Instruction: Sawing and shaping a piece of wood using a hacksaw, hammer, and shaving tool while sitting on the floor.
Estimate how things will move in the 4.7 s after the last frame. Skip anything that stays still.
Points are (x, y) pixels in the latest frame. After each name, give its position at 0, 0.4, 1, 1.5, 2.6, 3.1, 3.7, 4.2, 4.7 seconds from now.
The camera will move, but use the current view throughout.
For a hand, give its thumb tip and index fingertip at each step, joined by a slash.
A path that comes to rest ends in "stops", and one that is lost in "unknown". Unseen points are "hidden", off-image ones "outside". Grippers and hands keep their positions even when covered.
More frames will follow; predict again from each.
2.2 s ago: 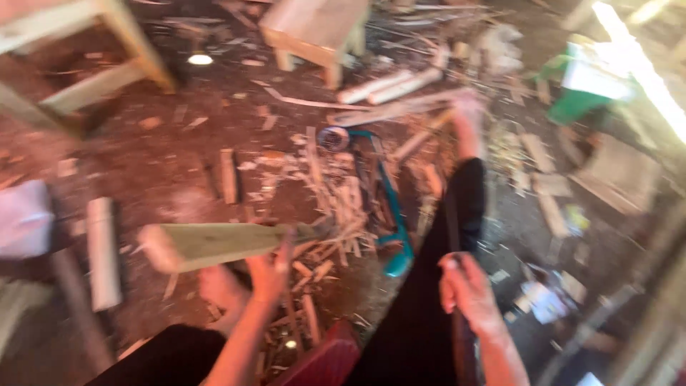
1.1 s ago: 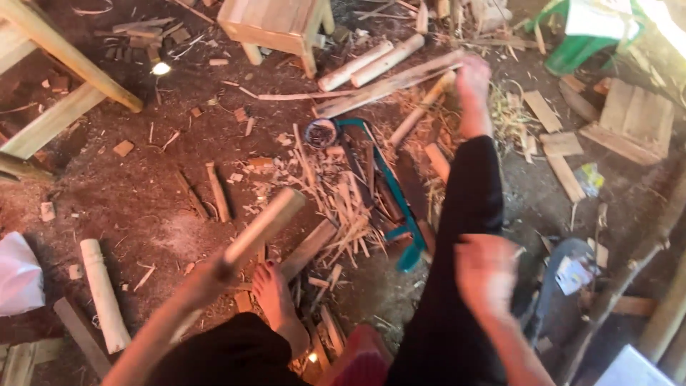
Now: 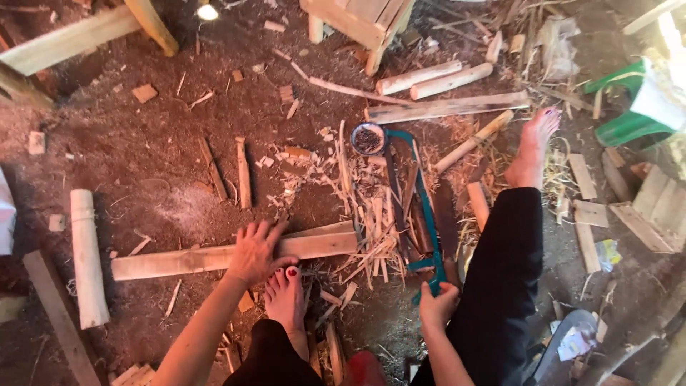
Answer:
long pale wooden slat: (236, 256) (231, 257) (251, 266) (307, 290) (267, 281) (266, 281) (274, 287) (267, 284) (257, 277)
teal hacksaw: (426, 209) (423, 209) (475, 235) (473, 248) (342, 203) (338, 217) (352, 219) (357, 243) (362, 253)
left hand: (299, 258)/(285, 218) (281, 248)/(287, 228) (247, 272)/(246, 251) (311, 286)/(308, 253) (312, 250)/(310, 238) (319, 248)/(311, 236) (325, 258)/(319, 246) (318, 250)/(313, 240) (309, 241)/(303, 230)
right hand: (424, 285)/(440, 287) (425, 280)/(428, 278) (491, 294)/(483, 298) (493, 326)/(484, 337) (366, 275)/(366, 288) (370, 292)/(367, 300) (379, 295)/(375, 302) (388, 321)/(386, 328) (392, 330)/(391, 340)

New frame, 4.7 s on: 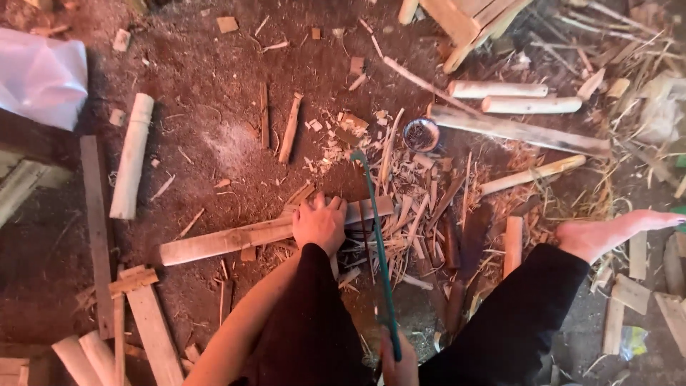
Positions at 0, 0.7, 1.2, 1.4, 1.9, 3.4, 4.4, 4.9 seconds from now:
long pale wooden slat: (279, 229) (280, 236) (285, 240) (294, 254) (293, 231) (286, 254) (294, 242) (294, 245)
teal hacksaw: (381, 247) (374, 213) (386, 248) (380, 204) (387, 229) (374, 234) (374, 208) (379, 205)
left hand: (337, 215)/(335, 204) (334, 224)/(336, 212) (332, 232)/(335, 218) (340, 245)/(342, 232) (342, 227)/(344, 215) (330, 254)/(335, 235) (338, 245)/(326, 214) (282, 255)/(282, 232)
right hand: (385, 329)/(380, 338) (381, 296)/(375, 297) (392, 335)/(386, 336) (381, 286)/(377, 290) (393, 315)/(386, 322) (380, 313)/(374, 315) (379, 287)/(374, 290) (388, 277)/(382, 281)

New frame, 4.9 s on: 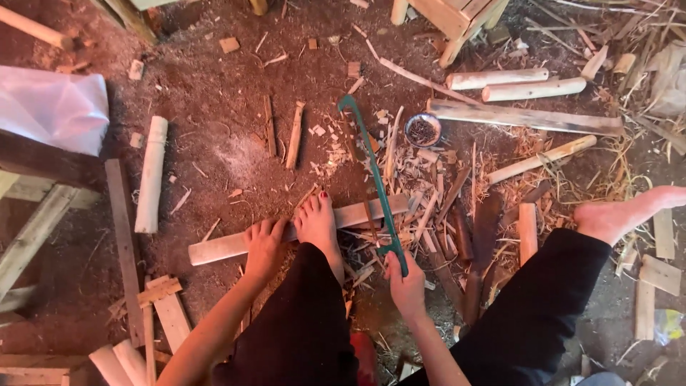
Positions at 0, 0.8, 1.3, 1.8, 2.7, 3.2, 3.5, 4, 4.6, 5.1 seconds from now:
teal hacksaw: (381, 184) (379, 175) (381, 166) (378, 195) (382, 222) (381, 209) (381, 197) (377, 209) (368, 192) (369, 219)
left hand: (288, 238)/(286, 216) (342, 231)/(339, 215) (339, 226)/(340, 209) (333, 225)/(334, 206) (333, 229)/(329, 199) (337, 239)/(332, 206) (341, 235)/(334, 202) (337, 206)/(326, 183) (343, 203)/(323, 181) (341, 207)/(323, 186)
right hand: (392, 257)/(387, 261) (387, 254)/(384, 266) (388, 247)/(383, 253) (384, 277)/(379, 278) (387, 302)/(382, 305) (383, 287)/(379, 295) (384, 278)/(377, 282) (382, 293)/(377, 300) (376, 276)/(372, 283) (380, 303)/(376, 306)

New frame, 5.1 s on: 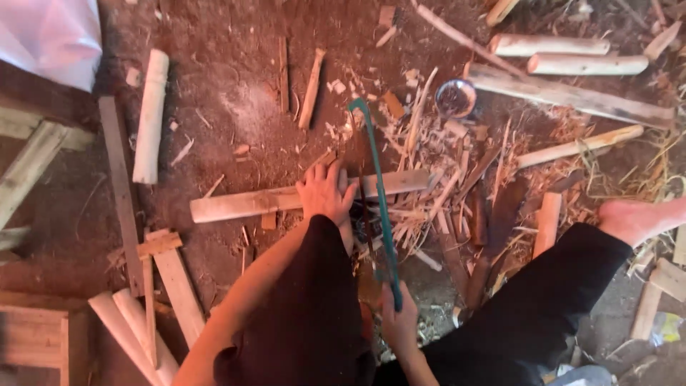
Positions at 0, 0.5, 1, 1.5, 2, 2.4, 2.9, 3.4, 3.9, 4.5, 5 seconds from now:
long pale wooden slat: (310, 196) (313, 207) (313, 211) (310, 209) (309, 210) (316, 215) (316, 225) (315, 217) (309, 209) (303, 207) (311, 223)
teal hacksaw: (384, 200) (389, 223) (381, 217) (393, 194) (388, 164) (403, 200) (428, 246) (429, 237) (431, 207) (426, 204) (432, 201)
left hand: (355, 185)/(339, 161) (358, 196)/(341, 174) (360, 204)/(341, 178) (357, 204)/(342, 177) (354, 209)/(349, 188) (364, 213)/(361, 190) (364, 227)/(363, 203) (369, 219)/(364, 196) (368, 213)/(362, 189) (364, 209)/(355, 183) (368, 229)/(363, 202)
right hand: (386, 288)/(381, 291) (388, 307)/(382, 308) (385, 300)/(378, 307) (400, 279)/(394, 286) (393, 246)/(397, 234) (407, 284)/(410, 272) (421, 330)/(425, 321) (431, 318)/(436, 310) (431, 289)/(439, 281) (424, 292)/(429, 283) (421, 281)/(422, 273)

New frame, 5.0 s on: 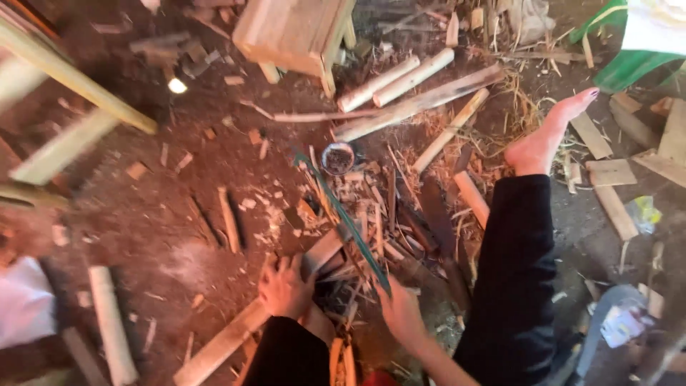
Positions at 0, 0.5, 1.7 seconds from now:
long pale wooden slat: (266, 302) (272, 315) (261, 292)
teal hacksaw: (345, 220) (343, 223) (333, 228)
left hand: (316, 274)/(300, 255) (323, 287)/(309, 267) (308, 265)/(290, 245)

